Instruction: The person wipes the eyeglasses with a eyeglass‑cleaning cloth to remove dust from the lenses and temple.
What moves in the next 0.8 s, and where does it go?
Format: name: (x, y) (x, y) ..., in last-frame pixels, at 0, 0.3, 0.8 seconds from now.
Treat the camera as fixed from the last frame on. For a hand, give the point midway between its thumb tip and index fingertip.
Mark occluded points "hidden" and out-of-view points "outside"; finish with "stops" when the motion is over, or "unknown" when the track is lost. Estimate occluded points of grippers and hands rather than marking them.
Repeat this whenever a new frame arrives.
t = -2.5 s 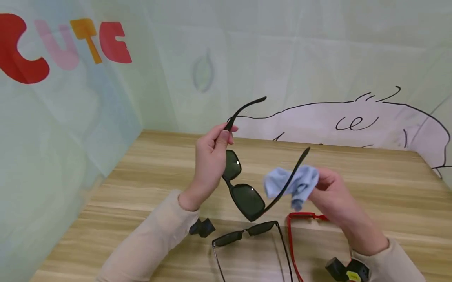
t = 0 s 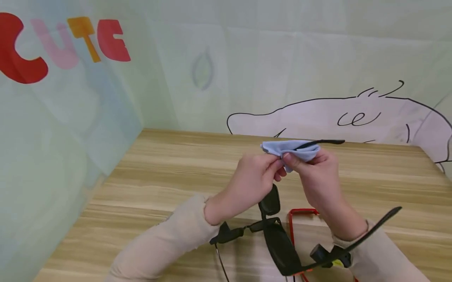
black sunglasses: (267, 219) (271, 223) (256, 200)
light blue cleaning cloth: (290, 151) (316, 138) hidden
left hand: (277, 166) (275, 170) (253, 154)
right hand: (279, 149) (302, 134) unknown

